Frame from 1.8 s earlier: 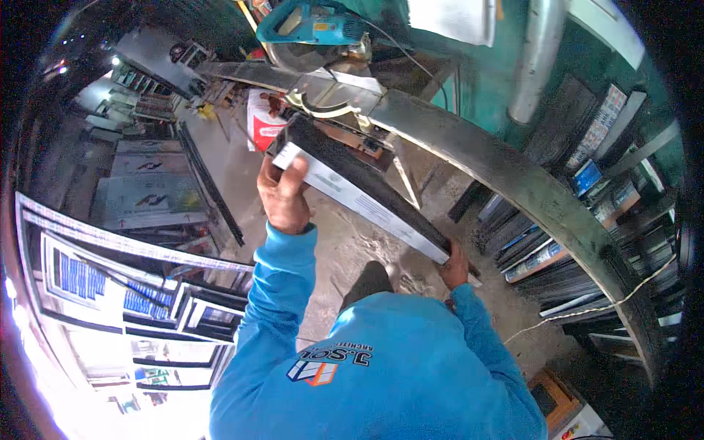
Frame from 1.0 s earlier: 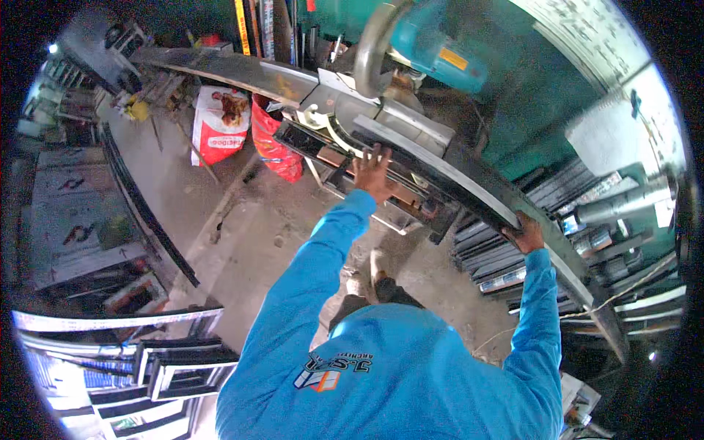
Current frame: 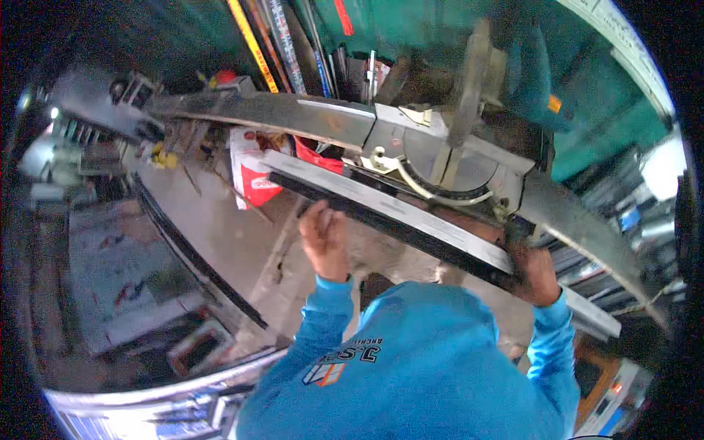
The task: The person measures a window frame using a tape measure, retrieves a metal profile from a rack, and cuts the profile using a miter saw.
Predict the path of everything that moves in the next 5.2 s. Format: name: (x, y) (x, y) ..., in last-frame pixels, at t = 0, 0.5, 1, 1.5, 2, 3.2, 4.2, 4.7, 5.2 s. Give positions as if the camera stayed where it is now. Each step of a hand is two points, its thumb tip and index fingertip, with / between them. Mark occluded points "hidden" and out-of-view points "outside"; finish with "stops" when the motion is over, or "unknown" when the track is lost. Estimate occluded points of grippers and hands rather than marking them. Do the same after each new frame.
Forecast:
black aluminum profile with white film: (412, 228) (230, 194) (240, 134) (322, 197) (338, 166) (318, 111) (320, 109) stops
left hand: (347, 220)/(329, 204) (220, 191)/(207, 181) (249, 202)/(235, 161) (271, 240)/(291, 201) (279, 182)/(305, 152) (276, 131)/(292, 113) (380, 138)/(396, 117) (391, 136)/(398, 116) (400, 138)/(405, 120)
right hand: (499, 273)/(506, 245) (284, 230)/(284, 204) (285, 230)/(283, 194) (381, 217)/(386, 196) (407, 183)/(419, 157) (306, 187)/(309, 183) (395, 161)/(410, 154) (424, 193)/(437, 182) (524, 32)/(519, 28)

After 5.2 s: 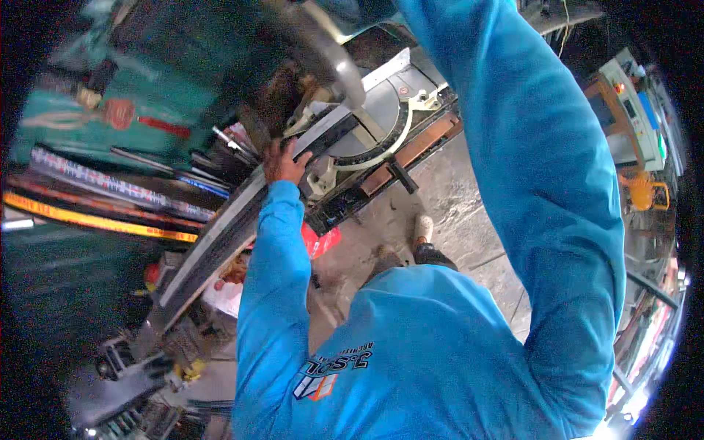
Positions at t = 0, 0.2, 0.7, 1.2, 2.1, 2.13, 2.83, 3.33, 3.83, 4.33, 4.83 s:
teal miter saw: (336, 49) (352, 56) (365, 78) (358, 65) (335, 41) (333, 43) (343, 41) (336, 30) stops
left hand: (308, 154)/(294, 139) (313, 152)/(299, 138) (317, 150)/(302, 132) (316, 151)/(302, 133) (315, 150)/(301, 137) (314, 150)/(300, 136) (303, 149)/(285, 137) (429, 160)/(421, 153) (513, 10)/(505, 8) (472, 23)/(465, 16) outside
right hand: outside outside (372, 34)/(383, 32) outside/(361, 12) outside/(338, 0) outside (402, 85)/(411, 21) (514, 257)/(518, 249) (558, 228)/(562, 224) (577, 195)/(577, 199) (549, 23)/(540, 25)

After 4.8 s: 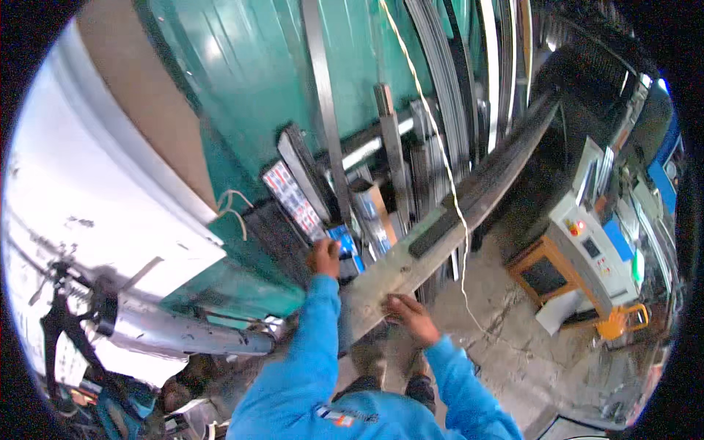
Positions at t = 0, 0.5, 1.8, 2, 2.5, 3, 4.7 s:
black power cord with plug: hidden (331, 228) (388, 106) (385, 98) (348, 69) (359, 64) (358, 108)
left hand: (341, 246)/(334, 245) (321, 311)/(312, 307) (308, 186)/(303, 189) (297, 186)/(296, 190) (320, 164)/(311, 169) (346, 146)/(339, 153) (389, 392)/(380, 390)
right hand: (396, 301)/(387, 300) (340, 167)/(332, 183) outside outside outside outside outside

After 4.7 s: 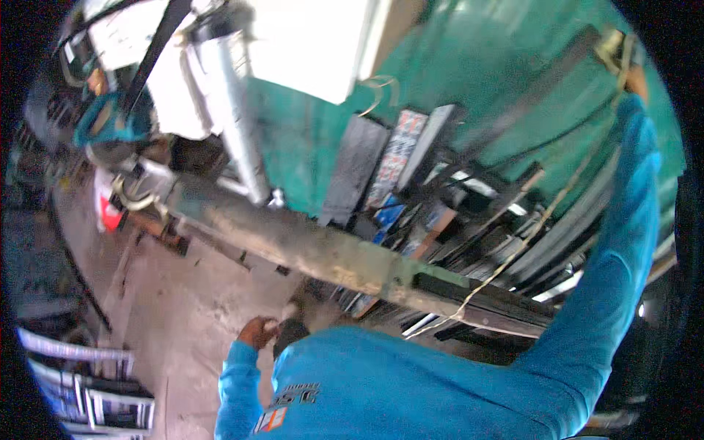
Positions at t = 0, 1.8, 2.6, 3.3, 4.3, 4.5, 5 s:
black aluminum profile with white film: hidden (97, 162) (97, 162) (97, 162) (113, 157) stops
teal miter saw: (119, 137) (119, 137) (111, 136) (125, 124) (129, 131) (125, 136) (124, 150)
black power cord with plug: (508, 159) (492, 173) hidden hidden hidden hidden hidden
left hand: (277, 331)/(274, 322) (253, 349)/(251, 342) (172, 396)/(171, 394) (96, 254)/(95, 244) (138, 171)/(140, 151) stops
right hand: (618, 61)/(626, 63) (526, 223)/(520, 196) (91, 94)/(113, 90) (101, 92)/(121, 86) (100, 88)/(109, 99) (93, 94)/(105, 104) (90, 118)/(103, 125)

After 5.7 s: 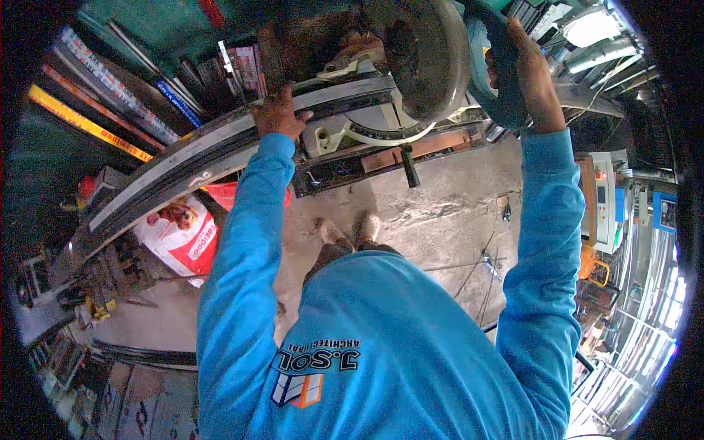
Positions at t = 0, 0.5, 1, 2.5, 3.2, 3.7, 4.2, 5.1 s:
black aluminum profile with white film: (225, 139) (227, 139) (228, 137) (221, 140) (222, 141) (216, 138) (208, 141) (221, 205)
teal miter saw: (443, 64) (444, 64) (441, 71) (431, 82) (442, 60) (430, 77) (422, 19) (425, 20)
left hand: (309, 115)/(289, 83) (309, 113)/(289, 82) (308, 113)/(288, 83) (310, 113)/(289, 81) (310, 112)/(290, 81) (312, 109)/(291, 77) (278, 121)/(264, 103) (287, 195)/(279, 165)
right hand: (512, 23)/(493, 48) (514, 25)/(492, 49) (512, 48)/(489, 66) (496, 97)/(473, 102) (512, 34)/(491, 56) (495, 92)/(473, 98) outside (363, 188)/(356, 172)

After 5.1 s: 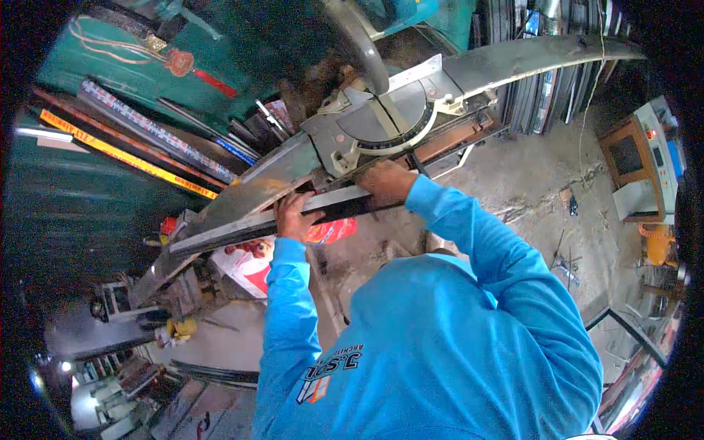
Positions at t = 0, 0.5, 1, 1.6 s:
black aluminum profile with white film: (264, 223) (292, 226) (229, 250) (334, 161)
left hand: (319, 213)/(308, 190) (257, 230)/(271, 221) (208, 265)/(210, 238) (300, 265)/(285, 221)
right hand: (375, 197)/(367, 184) (422, 197)/(408, 181) (426, 228)/(413, 192) (386, 218)/(377, 187)

